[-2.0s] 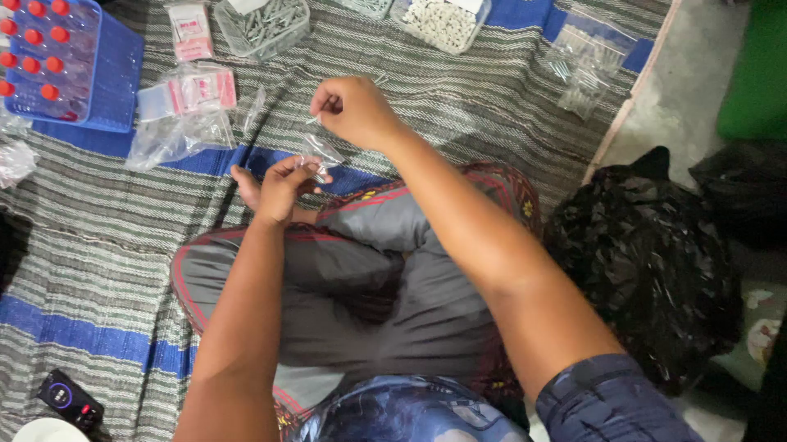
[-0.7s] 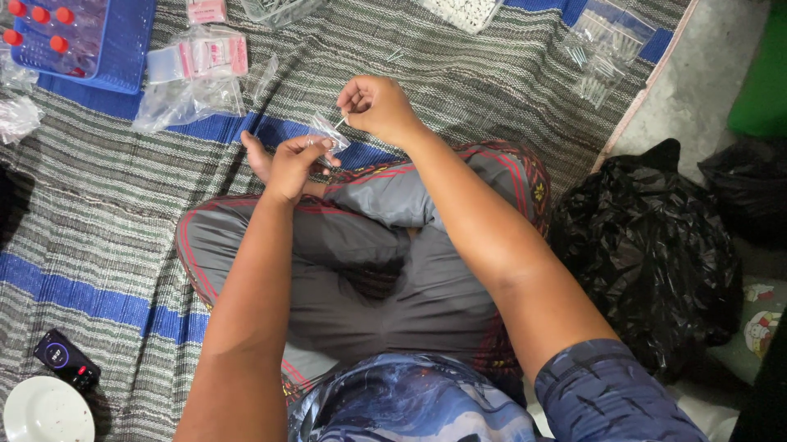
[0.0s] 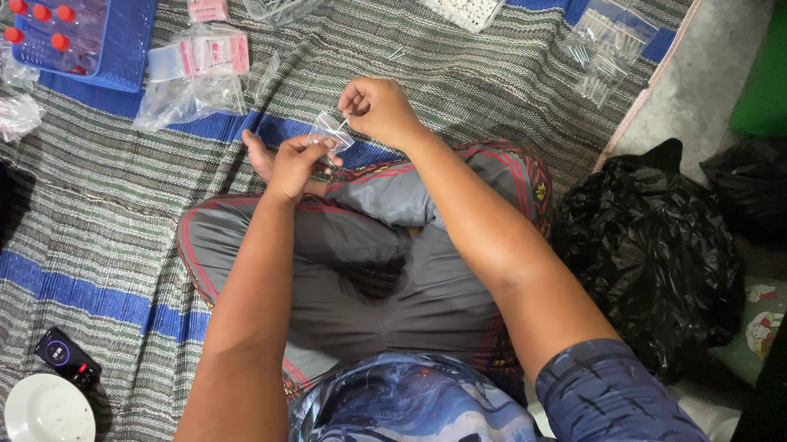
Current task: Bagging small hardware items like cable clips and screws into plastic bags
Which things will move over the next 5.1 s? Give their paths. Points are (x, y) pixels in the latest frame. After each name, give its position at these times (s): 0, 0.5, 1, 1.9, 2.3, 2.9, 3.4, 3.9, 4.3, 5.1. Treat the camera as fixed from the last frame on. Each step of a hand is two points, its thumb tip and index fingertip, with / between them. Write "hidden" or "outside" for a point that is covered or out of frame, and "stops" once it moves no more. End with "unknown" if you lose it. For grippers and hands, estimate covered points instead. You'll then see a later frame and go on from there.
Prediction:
small clear zip bag of screws: (330, 136) (330, 135) (327, 140) (323, 138) (324, 137) (330, 137) (330, 135) (331, 127) (333, 126) (328, 114)
left hand: (329, 144)/(333, 146) (332, 144)/(334, 146) (332, 146)/(336, 148) (336, 141)/(336, 141) (329, 138)/(329, 144) (336, 140)/(334, 146) (340, 140)/(335, 141) (332, 136)/(337, 134) (333, 136)/(334, 135) (324, 129)/(324, 121)
right hand: (354, 121)/(344, 112) (348, 128)/(342, 119) (342, 133)/(335, 126) (340, 137)/(336, 132) (342, 131)/(337, 129) (340, 121)/(337, 121) (341, 121)/(339, 120) (347, 114)/(345, 112) (348, 111)/(345, 109) (348, 144)/(347, 138)

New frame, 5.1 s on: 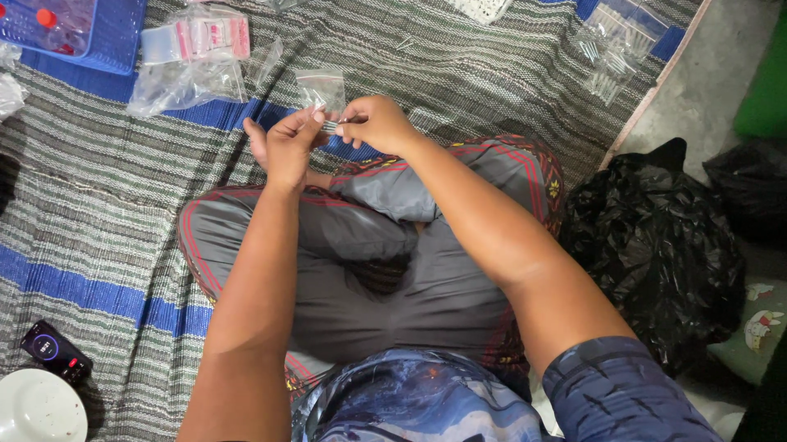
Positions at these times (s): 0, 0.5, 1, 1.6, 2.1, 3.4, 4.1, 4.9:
small clear zip bag of screws: (322, 101) (325, 98) (324, 99) (321, 97) (318, 94) (338, 100) (328, 94) (322, 106)
left hand: (319, 116)/(318, 108) (317, 120)/(320, 117) (320, 117)/(322, 116) (329, 121)/(324, 114) (330, 121)/(325, 113) (346, 133)/(333, 114) (331, 125)/(318, 111) (346, 127)/(343, 121)
right hand: (343, 133)/(342, 127) (349, 126)/(346, 117) (347, 126)/(345, 117) (350, 124)/(345, 118) (350, 123)/(350, 122) (351, 120)/(351, 114) stops

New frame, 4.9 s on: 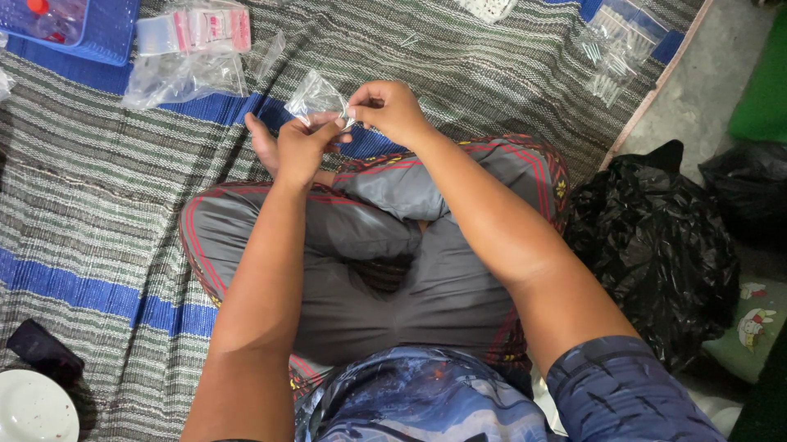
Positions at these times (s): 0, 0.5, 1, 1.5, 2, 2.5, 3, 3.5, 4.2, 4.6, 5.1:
small clear zip bag of screws: (318, 101) (315, 106) (322, 99) (324, 97) (321, 97) (323, 97) (322, 89) (334, 99) (355, 97) (355, 92) (349, 101)
silver screw: (408, 38) (408, 38) (408, 38) (408, 38) (408, 38) (408, 38) (408, 38) (408, 38) (406, 30) (395, 24) (355, 68)
left hand: (343, 123)/(340, 117) (345, 124)/(339, 118) (345, 126)/(343, 115) (343, 125)/(345, 116) (340, 119)/(340, 115) (342, 119)/(344, 118) (339, 116)/(339, 110) (343, 118)/(336, 101) (350, 98)/(361, 97) (346, 92)/(362, 107) (342, 94)/(354, 118)
right hand: (352, 115)/(349, 106) (354, 119)/(351, 114) (357, 112)/(354, 112) (355, 114)/(355, 110) (356, 108)/(355, 106) (355, 116)/(358, 111) (359, 115)/(360, 113) (382, 82)/(379, 76) (418, 42)/(419, 34) (413, 30)/(412, 22) (370, 64)/(365, 46)

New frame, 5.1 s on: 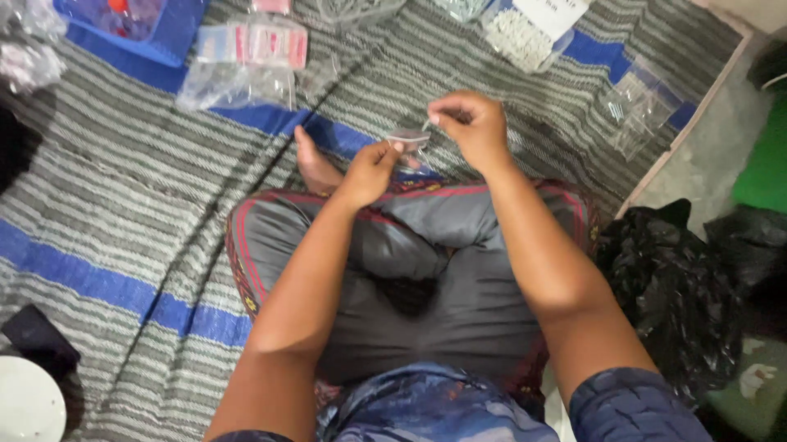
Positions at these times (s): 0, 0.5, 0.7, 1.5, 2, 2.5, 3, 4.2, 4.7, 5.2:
small clear zip bag of screws: (409, 150) (418, 151) (417, 156) (410, 149) (411, 143) (403, 130) (405, 136) (423, 117) (423, 123) (428, 133)
left hand: (405, 143)/(411, 165) (413, 149)/(415, 173) (411, 144)/(416, 167) (405, 133)/(412, 146) (411, 143)/(410, 140) (402, 138)/(403, 131) (402, 138)/(400, 129) (402, 142)/(399, 136) stops
right hand: (433, 121)/(432, 106) (425, 130)/(422, 123) (424, 137)/(420, 126) (413, 144)/(411, 133) (414, 138)/(410, 122) (418, 139)/(418, 138) (409, 156)/(410, 147) (416, 145)/(417, 138) stops

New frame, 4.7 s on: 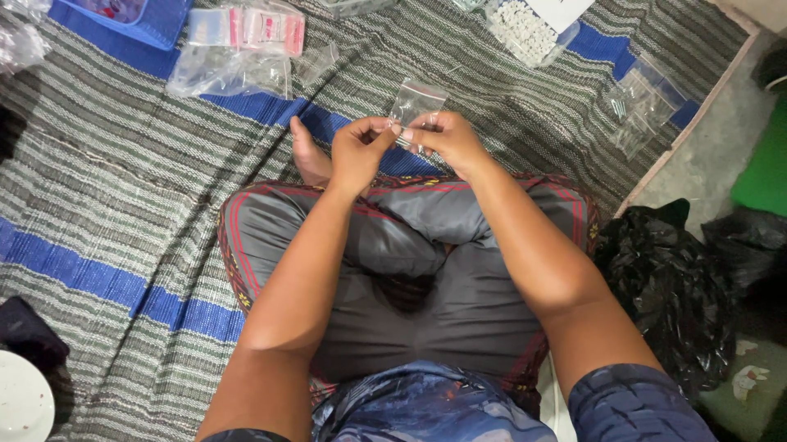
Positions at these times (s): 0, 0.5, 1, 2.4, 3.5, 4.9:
small clear zip bag of screws: (416, 114) (421, 125) (413, 109) (391, 126) (398, 134) (400, 128)
silver screw: (454, 70) (454, 70) hidden (437, 86) (409, 120) hidden
left hand: (398, 133)/(395, 127) (402, 135)/(397, 129) (390, 126)/(392, 125) (383, 112)/(382, 107) (391, 119)/(389, 114) (410, 138)/(398, 114)
right hand: (407, 137)/(409, 134) (406, 138)/(407, 131) (454, 82)/(451, 70) (444, 97)/(445, 79) (414, 128)/(416, 115) (414, 121)/(413, 115)

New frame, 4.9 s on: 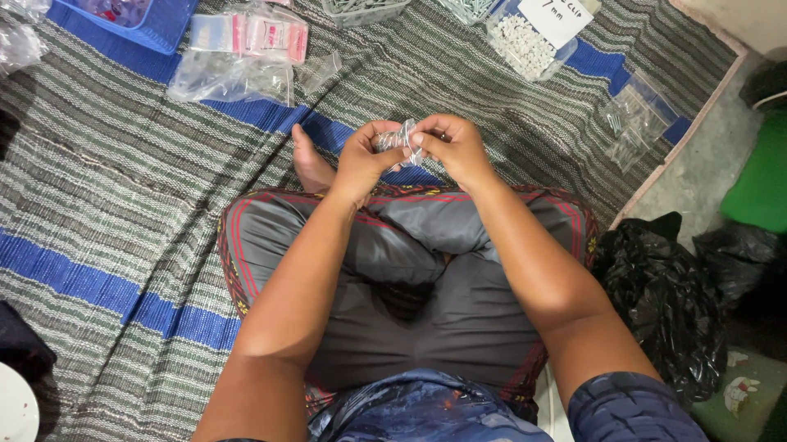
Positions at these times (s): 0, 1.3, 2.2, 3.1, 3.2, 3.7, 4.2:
small clear zip bag of screws: (400, 144) (406, 115) (391, 127) (393, 124) (402, 133) (402, 135) (407, 144)
left hand: (410, 154)/(398, 130) (402, 142)/(401, 133) (408, 141)/(407, 137) (407, 157)/(402, 142) (410, 166)/(407, 152) (408, 160)/(401, 154) (422, 152)/(415, 136)

